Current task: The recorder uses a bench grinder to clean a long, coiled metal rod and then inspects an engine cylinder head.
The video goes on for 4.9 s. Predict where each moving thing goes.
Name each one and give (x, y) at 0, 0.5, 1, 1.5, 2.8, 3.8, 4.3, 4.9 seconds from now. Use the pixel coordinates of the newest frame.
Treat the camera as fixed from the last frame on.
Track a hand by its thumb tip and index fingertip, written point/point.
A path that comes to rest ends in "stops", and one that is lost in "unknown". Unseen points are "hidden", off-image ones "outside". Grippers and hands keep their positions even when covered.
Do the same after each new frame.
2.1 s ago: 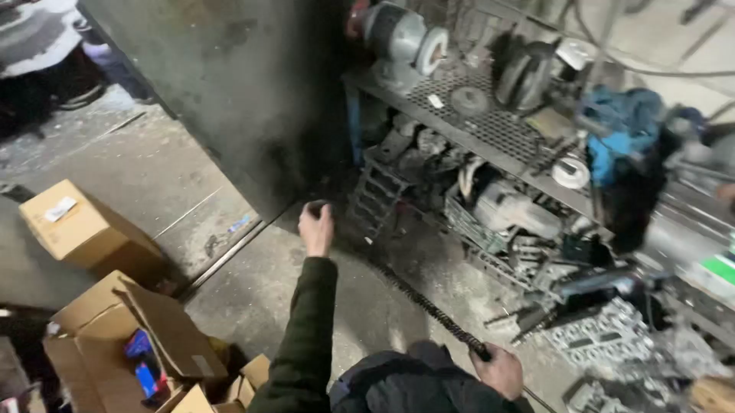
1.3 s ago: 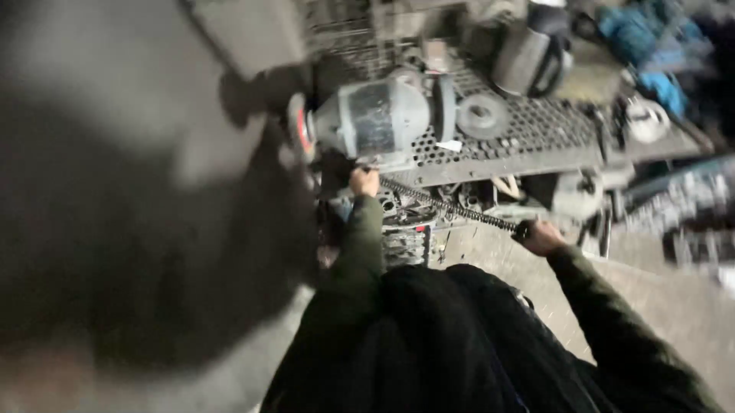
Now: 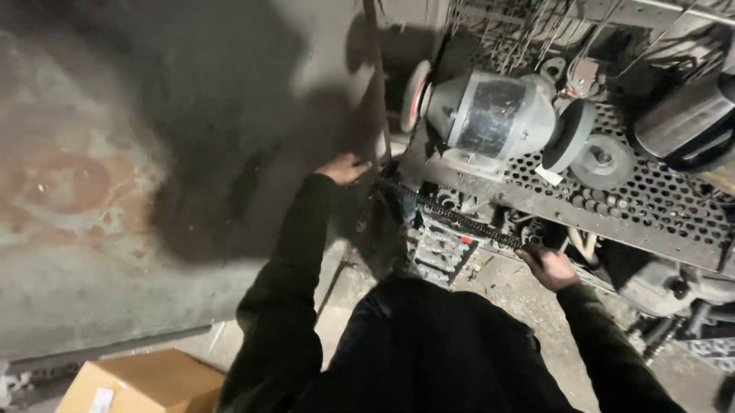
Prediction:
long metal rod with coiled spring: (457, 218) (462, 182) (472, 172) (472, 164) (464, 171) (469, 168) (468, 163) (460, 178)
left hand: (368, 166)/(355, 162) (371, 128)/(369, 143) (379, 118)/(377, 133) (366, 109)/(357, 114) (364, 113)/(354, 122) (362, 105)/(362, 122) (382, 101)/(375, 125) (373, 114)/(367, 120)
right hand: (519, 254)/(522, 249) (537, 224)/(539, 215) (552, 218)/(560, 213) (549, 209)/(558, 208) (541, 212)/(542, 204) (543, 210)/(546, 201) (538, 208)/(545, 202) (534, 215)/(539, 209)

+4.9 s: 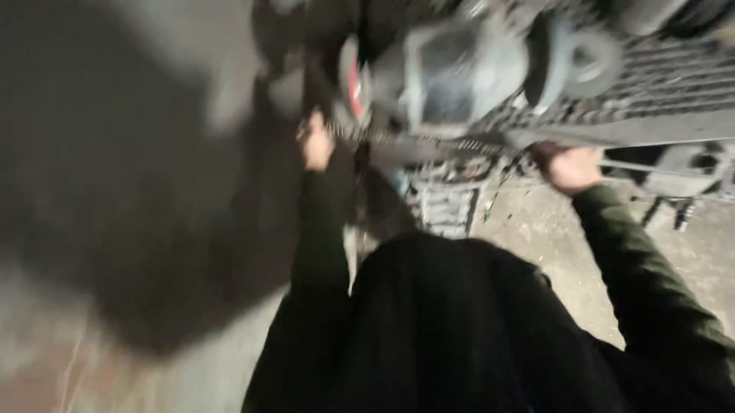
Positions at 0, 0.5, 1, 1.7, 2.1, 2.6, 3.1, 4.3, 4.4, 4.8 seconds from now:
long metal rod with coiled spring: (434, 141) (419, 142) (421, 144) (409, 142) (405, 145) (402, 124) (402, 147) (396, 148) (401, 152) (387, 144)
left hand: (314, 108)/(311, 116) (305, 102)/(312, 127) (308, 110)/(311, 119) (286, 117)/(280, 127) (282, 112)/(280, 125) (265, 89)/(279, 94) (277, 98)/(277, 99) (292, 111)/(299, 124) (300, 115)/(308, 133) (299, 109)/(300, 111)
right hand: (528, 154)/(531, 144) (520, 170)/(512, 149) (507, 163)/(514, 142) (487, 158)/(490, 143) (489, 173)/(497, 160) (503, 152)/(521, 149) (482, 173)/(495, 160) (479, 171)/(497, 160) (476, 178)/(491, 167) (464, 173)/(479, 169)

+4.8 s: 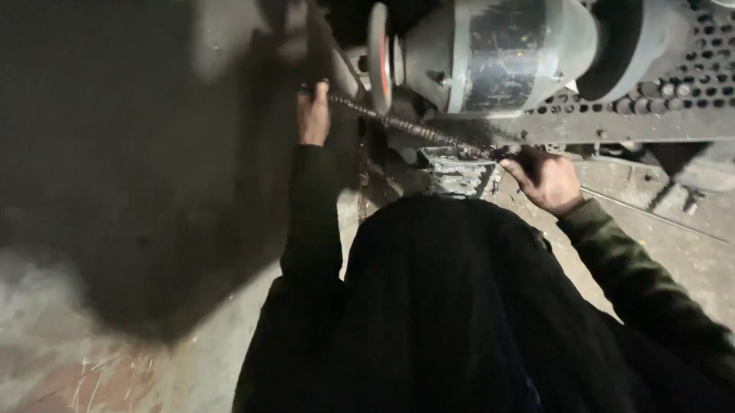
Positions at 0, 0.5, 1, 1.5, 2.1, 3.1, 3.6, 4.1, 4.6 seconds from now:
long metal rod with coiled spring: (418, 131) (422, 135) (424, 120) (411, 131) (425, 137) (394, 127) (385, 137) stops
left hand: (319, 85)/(318, 86) (309, 84)/(313, 102) (314, 75)/(301, 79) (311, 88)/(311, 105) (318, 90)/(313, 105) (285, 102)/(278, 112) (277, 81)/(280, 105) (264, 57)/(262, 70) (283, 78)/(278, 94)
right hand: (505, 170)/(520, 164) (527, 159)/(522, 146) (524, 147)/(534, 149) (507, 144)/(508, 156) (524, 154)/(525, 139) (477, 177)/(487, 166) (467, 160)/(470, 169) (485, 191)/(488, 181) (467, 160)/(466, 145)

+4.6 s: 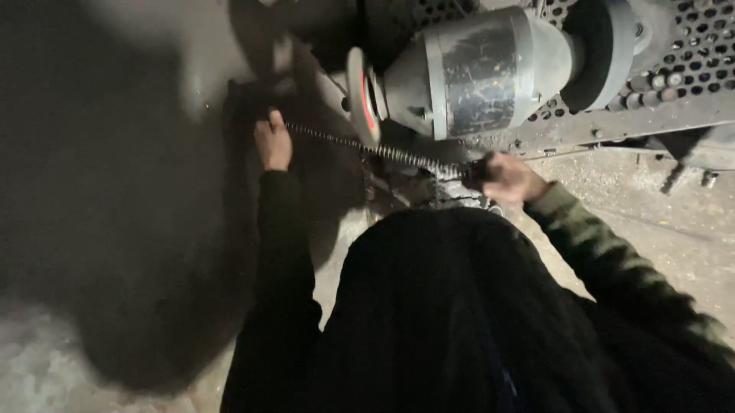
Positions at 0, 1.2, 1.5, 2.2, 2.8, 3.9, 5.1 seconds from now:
long metal rod with coiled spring: (381, 150) (366, 148) (371, 144) (363, 150) (374, 149) (346, 137) (344, 136)
left hand: (275, 110)/(273, 124) (250, 108)/(247, 120) (259, 109)/(246, 116) (252, 108)/(261, 137) (259, 99)/(258, 111) (224, 82)/(239, 104) (223, 88)/(234, 100)
right hand: (464, 169)/(461, 155) (456, 173)/(452, 160) (462, 170)/(463, 160) (460, 168)/(457, 159) (462, 183)/(458, 170) (442, 167)/(441, 161) (435, 164)/(430, 147)

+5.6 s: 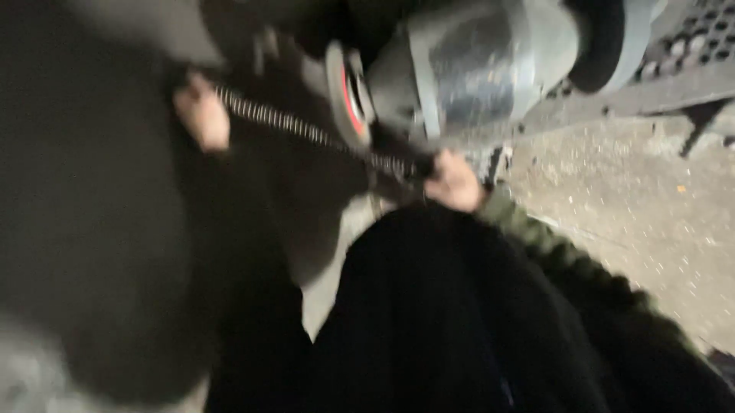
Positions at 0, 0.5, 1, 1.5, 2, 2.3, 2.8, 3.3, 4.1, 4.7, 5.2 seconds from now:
long metal rod with coiled spring: (324, 138) (334, 132) (335, 149) (328, 128) (388, 171) (429, 187) (498, 234) (398, 135) (390, 202) (419, 190) (448, 184)
left hand: (191, 73)/(194, 85) (226, 136)/(239, 141) (207, 91)/(206, 102) (199, 71)/(196, 79) (278, 112)/(290, 135) (316, 144)/(321, 156) (320, 276)/(321, 260) (453, 233)/(450, 211) (459, 244)/(470, 228) (387, 264)/(376, 226) (284, 150)/(291, 157)
right hand: (435, 183)/(440, 163) (437, 221)/(443, 199) (434, 175)/(436, 154) (414, 197)/(415, 176) (476, 221)/(476, 209) (531, 239)/(532, 234) (692, 188)/(712, 173) outside (501, 304)/(491, 272) (522, 245)/(540, 231) (556, 216)/(572, 202)

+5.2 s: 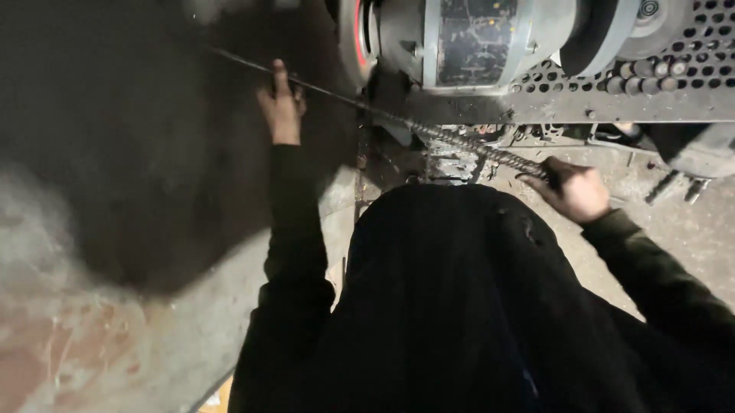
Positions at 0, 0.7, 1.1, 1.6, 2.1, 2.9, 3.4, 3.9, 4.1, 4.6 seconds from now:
long metal rod with coiled spring: (431, 131) (444, 121) (442, 119) (450, 115) (446, 122) (428, 120) (412, 126) (412, 121) (408, 120) (410, 110)
left hand: (276, 61)/(281, 77) (301, 73)/(294, 85) (309, 54)/(309, 69) (308, 69)/(317, 76) (304, 63)/(308, 85) (285, 70)/(290, 87) (270, 61)/(267, 68) (301, 55)/(299, 81) (313, 63)/(310, 88) (317, 60)/(308, 91)
right hand: (524, 179)/(542, 170) (542, 169)/(556, 155) (525, 155)/(544, 147) (538, 157)/(557, 151) (533, 154)/(553, 149) (512, 155)/(528, 151) (513, 141)/(508, 147) (505, 157)/(495, 136) (499, 148)/(477, 133) (496, 143)/(497, 154)

